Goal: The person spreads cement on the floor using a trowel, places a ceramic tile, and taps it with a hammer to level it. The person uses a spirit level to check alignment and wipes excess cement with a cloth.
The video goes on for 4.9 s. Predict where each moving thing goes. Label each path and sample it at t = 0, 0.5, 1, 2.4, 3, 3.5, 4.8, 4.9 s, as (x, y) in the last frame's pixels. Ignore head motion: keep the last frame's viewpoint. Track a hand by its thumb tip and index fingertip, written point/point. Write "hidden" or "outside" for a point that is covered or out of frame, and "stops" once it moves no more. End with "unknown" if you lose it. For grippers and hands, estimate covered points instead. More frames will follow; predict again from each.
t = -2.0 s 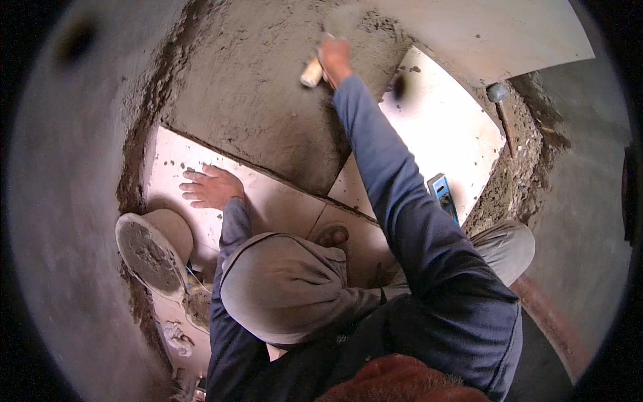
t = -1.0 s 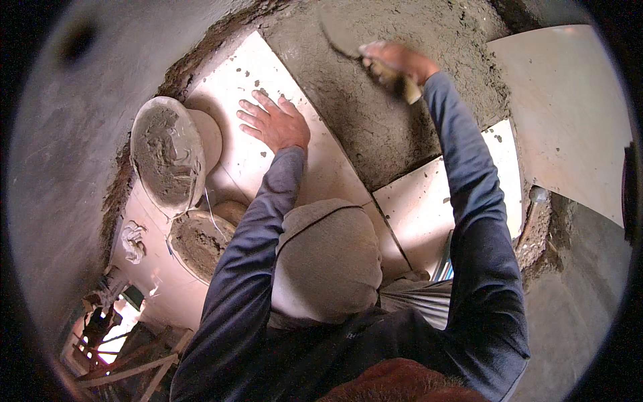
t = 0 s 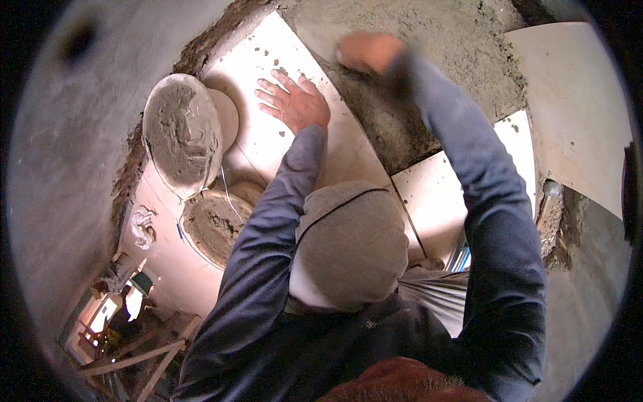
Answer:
steel trowel with wooden handle: (337, 45) (329, 5) outside hidden (391, 48) (403, 104) (382, 142) (380, 140)
right hand: (350, 58)/(352, 54) (350, 13)/(358, 8) outside outside (403, 51)/(396, 42) (424, 121)/(419, 106) (382, 157)/(387, 146) (384, 156)/(388, 151)

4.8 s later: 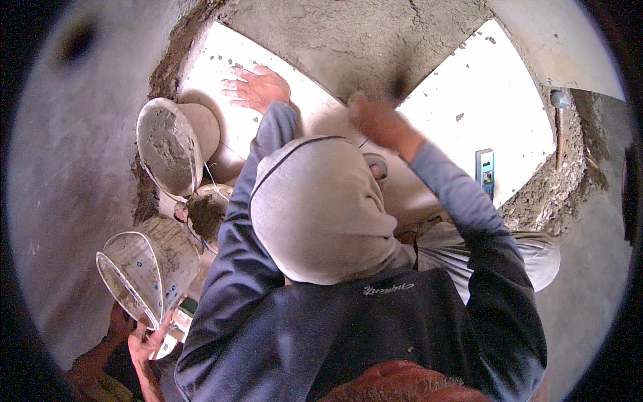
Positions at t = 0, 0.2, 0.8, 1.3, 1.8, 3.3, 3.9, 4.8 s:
steel trowel with wooden handle: (354, 97) (352, 96) (355, 39) (503, 6) (530, 57) (527, 69) (410, 84) outside
white plastic bucket with blue lettering: (149, 269) (149, 269) (149, 269) (149, 269) (174, 234) (183, 138) (146, 236) (155, 206)
left hand: (256, 68)/(230, 72) (256, 69)/(230, 73) (263, 70)/(244, 71) (222, 279)/(187, 311) (151, 250)/(157, 278) (134, 172)/(125, 201) (122, 250)/(127, 262) (280, 74)/(259, 66)
right hand: (358, 112)/(361, 100) (362, 110)/(365, 104) (381, 49)/(383, 39) (513, 25)/(516, 18) (543, 76)/(543, 72) (531, 96)/(535, 92) (444, 92)/(438, 87) (441, 6)/(442, 5)

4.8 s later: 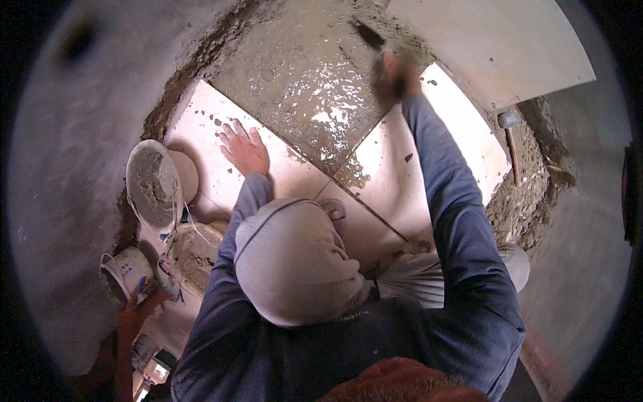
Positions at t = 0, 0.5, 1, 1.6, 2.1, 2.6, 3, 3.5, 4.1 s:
steel trowel with wooden handle: (380, 45) (362, 48) (309, 27) (309, 66) (258, 92) (275, 66) (336, 53) (377, 104) (407, 85)
right hand: (387, 61)/(389, 60) (365, 72)/(366, 64) (310, 52)/(318, 45) (316, 88)/(326, 77) (273, 108)/(280, 102) (289, 78)/(294, 70) (355, 90)/(352, 81) (399, 136)/(400, 125) (433, 96)/(429, 91)

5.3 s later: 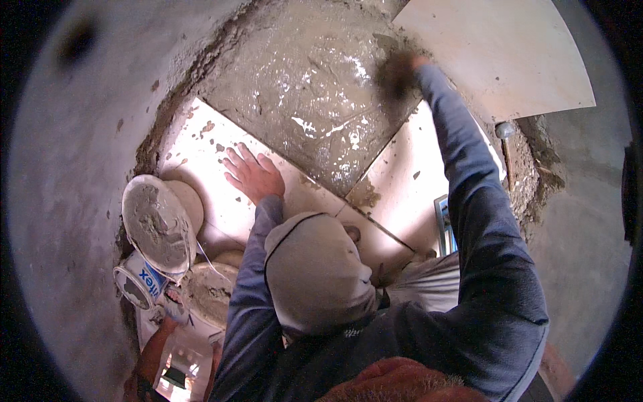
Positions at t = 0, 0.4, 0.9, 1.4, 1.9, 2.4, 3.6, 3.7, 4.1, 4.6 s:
steel trowel with wooden handle: (394, 50) (377, 26) (341, 28) (319, 35) (317, 43) (265, 50) (369, 133) (356, 127) (398, 120) (373, 109)
right hand: (396, 73)/(401, 72) (370, 52)/(379, 47) (343, 50)/(350, 46) (325, 50)/(328, 50) (336, 50)/(338, 48) (301, 38)/(289, 36) (384, 148)/(384, 143) (376, 151)/(377, 144) (420, 128)/(420, 118) (381, 136)/(385, 125)

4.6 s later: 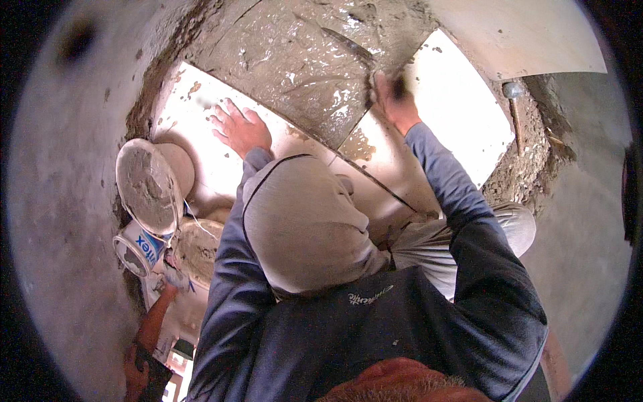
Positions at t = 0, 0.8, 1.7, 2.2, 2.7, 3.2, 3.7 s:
steel trowel with wooden handle: (364, 57) (371, 111) (456, 31) (537, 175) (510, 209) stops
large cream ceramic tile with notched corner: (522, 36) (522, 36) (522, 36) (522, 36) (522, 36) (512, 4) (533, 40)
right hand: (375, 85)/(380, 75) (403, 92)/(408, 92) (464, 47)/(471, 47) (524, 186)/(527, 187) (552, 141)/(557, 140) unknown

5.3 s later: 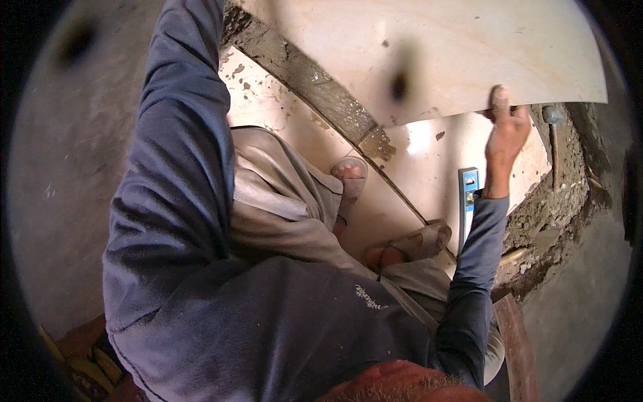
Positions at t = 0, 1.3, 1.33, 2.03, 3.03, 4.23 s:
large cream ceramic tile with notched corner: (422, 50) (368, 35) (369, 35) (367, 54) (340, 85) (357, 53)
right hand: (499, 87)/(496, 94) (428, 70)/(429, 74) (428, 70)/(429, 74) (422, 65)/(429, 87) (390, 45)/(403, 25) (553, 151)/(562, 145)

